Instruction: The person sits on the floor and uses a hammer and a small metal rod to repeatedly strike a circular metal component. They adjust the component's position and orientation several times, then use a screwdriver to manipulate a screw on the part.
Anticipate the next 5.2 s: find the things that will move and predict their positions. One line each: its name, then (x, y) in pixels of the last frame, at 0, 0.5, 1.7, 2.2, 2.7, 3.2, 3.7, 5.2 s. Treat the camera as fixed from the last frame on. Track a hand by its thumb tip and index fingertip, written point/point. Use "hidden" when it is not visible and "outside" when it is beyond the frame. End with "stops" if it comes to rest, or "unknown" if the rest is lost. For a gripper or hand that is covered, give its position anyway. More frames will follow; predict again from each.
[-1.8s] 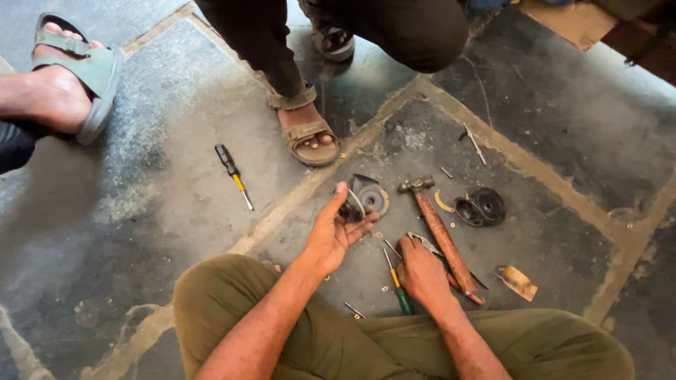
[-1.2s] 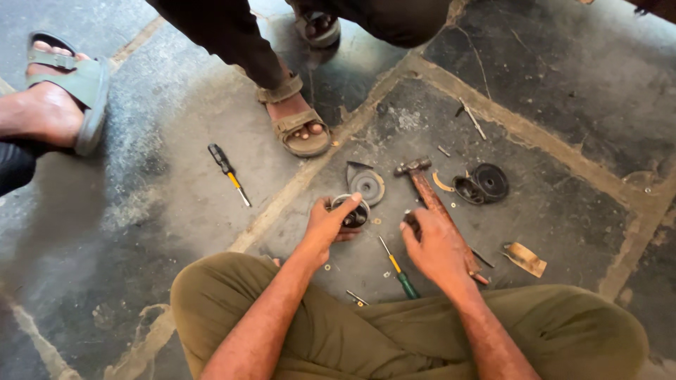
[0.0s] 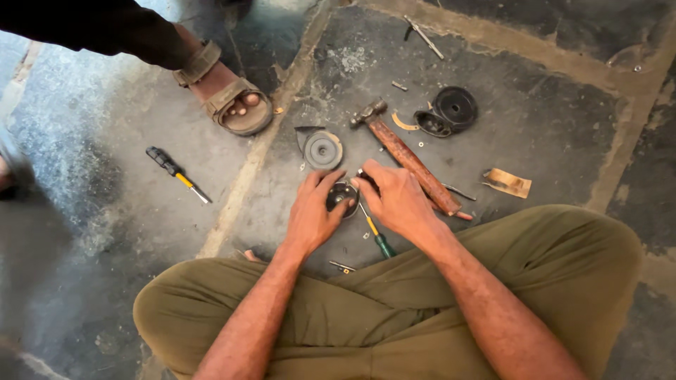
ball-peen hammer with wooden handle: (406, 156) (406, 156) (395, 216) (515, 240) (418, 220) (386, 226) (404, 222) (444, 230)
small metal rod: (357, 175) (344, 184) (361, 186) (359, 188) (352, 185) (357, 190) (335, 187) (350, 188)
left hand: (349, 202)/(340, 171) (353, 193)/(356, 185) (360, 198)/(357, 193) (356, 200)/(355, 196) (358, 193)/(352, 189) (360, 199)/(355, 195) (348, 198)/(349, 193) (347, 200)/(346, 194)
right hand: (356, 181)/(367, 178) (362, 194)/(361, 175) (404, 253)/(416, 205) (452, 275)/(490, 213) (417, 244)/(436, 199) (395, 255)/(406, 204) (410, 260)/(426, 211) (433, 265)/(465, 211)

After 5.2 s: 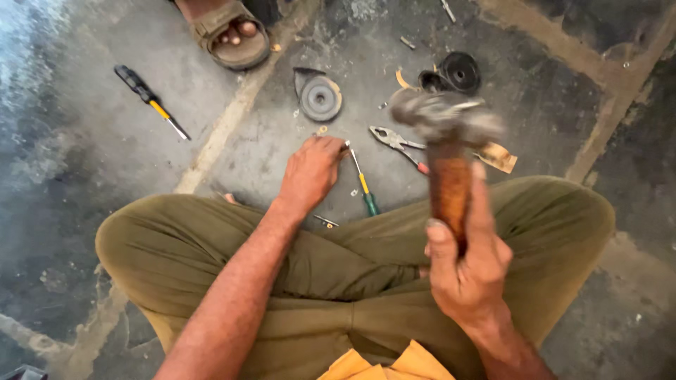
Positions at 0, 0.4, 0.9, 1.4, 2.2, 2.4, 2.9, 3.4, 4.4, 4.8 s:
ball-peen hammer with wooden handle: (449, 185) (440, 169) (387, 178) (407, 164) (426, 163) (372, 163) (400, 150) (435, 167) (321, 177) (439, 139)
circular metal component: hidden hidden (334, 162) (328, 161) (325, 159) (324, 159) (319, 159) (319, 160) (317, 157) (315, 155)
small metal rod: (345, 146) (343, 146) (339, 143) (324, 139) (324, 141) (319, 141) (311, 142) (312, 141) (306, 134) (303, 130)
left hand: (342, 157)/(341, 152) (338, 156)/(338, 151) (339, 154)/(335, 151) (333, 153)/(334, 148) (330, 152)/(328, 150) (328, 151)/(328, 146) (324, 154)/(324, 150) (321, 153)/(319, 150) (319, 156)/(316, 147) (320, 139)/(318, 136)
right hand: (434, 218)/(470, 168) (432, 205)/(466, 156) (385, 210)/(398, 164) (401, 200)/(428, 154) (412, 201)/(451, 150) (373, 196)/(393, 140) (402, 200)/(427, 148) (422, 203)/(464, 152) (333, 208)/(333, 157) (429, 164)/(454, 122)

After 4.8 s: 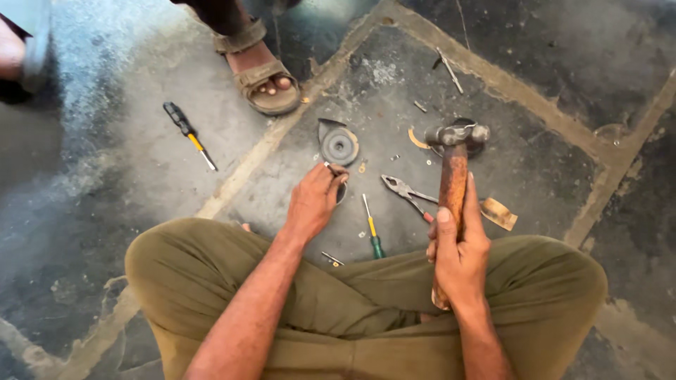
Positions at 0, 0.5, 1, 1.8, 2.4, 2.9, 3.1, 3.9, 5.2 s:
ball-peen hammer with wooden handle: (453, 190) (433, 197) (398, 203) (420, 194) (442, 195) (412, 201) (390, 203) (407, 183) (342, 197)
circular metal component: (338, 191) (344, 184) (342, 191) (331, 190) (334, 189) (324, 183) (328, 185) (327, 186) hidden
small metal rod: (330, 168) (347, 174) (345, 178) (330, 176) (328, 170) (332, 168) (325, 166) (323, 167) hidden
left hand: (344, 177)/(343, 174) (347, 188)/(344, 182) (347, 186)/(343, 183) (335, 188)/(336, 186) (339, 180)/(338, 177) (337, 175)/(333, 172) (334, 173)/(332, 172) (331, 175)/(329, 174) (315, 178)/(316, 181)
right hand: (443, 211)/(467, 177) (426, 219)/(450, 182) (398, 233)/(419, 192) (406, 232)/(431, 198) (431, 221)/(458, 186) (404, 223)/(426, 186) (388, 227)/(404, 189) (401, 221)/(423, 183) (346, 223)/(355, 177)

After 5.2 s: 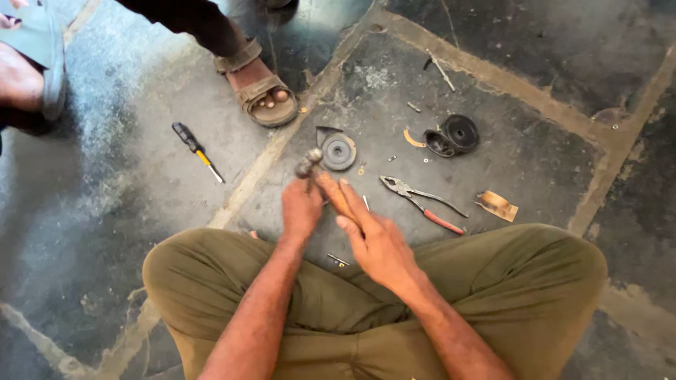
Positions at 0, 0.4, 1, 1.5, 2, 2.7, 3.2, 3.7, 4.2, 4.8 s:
ball-peen hammer with wooden handle: (334, 195) (327, 194) (412, 187) (410, 186) (408, 183) (410, 180) (410, 179) (404, 177) (380, 186) (366, 191)
circular metal component: hidden hidden (320, 189) (325, 186) (323, 186) (324, 186) (322, 186) (321, 185) (314, 181) (308, 181)
small metal rod: hidden hidden (304, 172) (320, 169) (316, 164) (319, 167) (315, 161) (317, 163) (322, 172) (319, 174)
left hand: (318, 181)/(319, 184) (314, 179)/(317, 178) (318, 173)/(317, 171) (330, 176)/(325, 173) (327, 170)/(319, 171) (329, 173)/(323, 172) (326, 169)/(318, 168) (327, 173)/(320, 171) (327, 179)/(322, 176) (318, 183)/(318, 175)
right hand: (340, 220)/(345, 175) (340, 226)/(343, 183) (410, 194)/(419, 168) (408, 195)/(420, 165) (405, 196)/(419, 166) (405, 195)/(418, 165) (407, 193)/(418, 164) (402, 195)/(413, 166) (380, 205)/(393, 170) (367, 219)/(382, 177)

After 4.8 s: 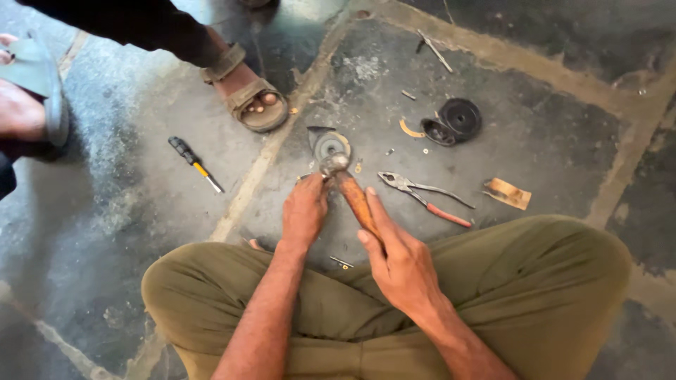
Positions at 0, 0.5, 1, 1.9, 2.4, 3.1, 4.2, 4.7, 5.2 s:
ball-peen hammer with wooden handle: (358, 204) (402, 184) (368, 197) (337, 205) (360, 196) (325, 214) (323, 212) (349, 196) (416, 184)
small metal rod: (323, 178) (323, 175) (321, 177) (308, 180) (301, 183) hidden hidden (296, 187) (297, 181)
left hand: (323, 188)/(322, 180) (327, 185)/(322, 177) (325, 185)/(320, 175) (319, 186)/(317, 179) (312, 186)/(311, 180) (312, 188)/(311, 181) (307, 187)/(308, 177) (308, 184)/(308, 179) (311, 179)/(309, 175)
right hand: (362, 233)/(374, 188) (394, 212)/(411, 171) (356, 229)/(370, 185) (346, 230)/(356, 187) (358, 234)/(377, 188) (332, 240)/(336, 192) (334, 239)/(337, 195) (351, 227)/(365, 184) (410, 199)/(428, 161)

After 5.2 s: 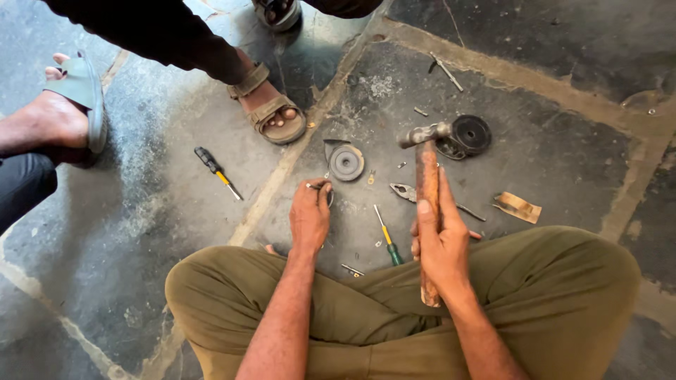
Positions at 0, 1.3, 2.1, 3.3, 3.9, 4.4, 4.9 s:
ball-peen hammer with wooden handle: (428, 190) (359, 209) (329, 214) (354, 195) (320, 205) (353, 197) (404, 195)
small metal rod: (313, 187) (324, 190) hidden (313, 189) (304, 188) (296, 187) (310, 189)
left hand: (326, 186)/(325, 182) (331, 191)/(327, 193) (315, 195)/(315, 194) (322, 191)/(323, 188) (315, 191)/(314, 195) (312, 189)/(314, 187) (319, 189)/(319, 187)
right hand: (422, 204)/(440, 170) (369, 228)/(382, 187) (336, 240)/(340, 197) (354, 223)/(370, 180) (332, 235)/(335, 190) (356, 224)/(367, 184) (399, 211)/(415, 177)

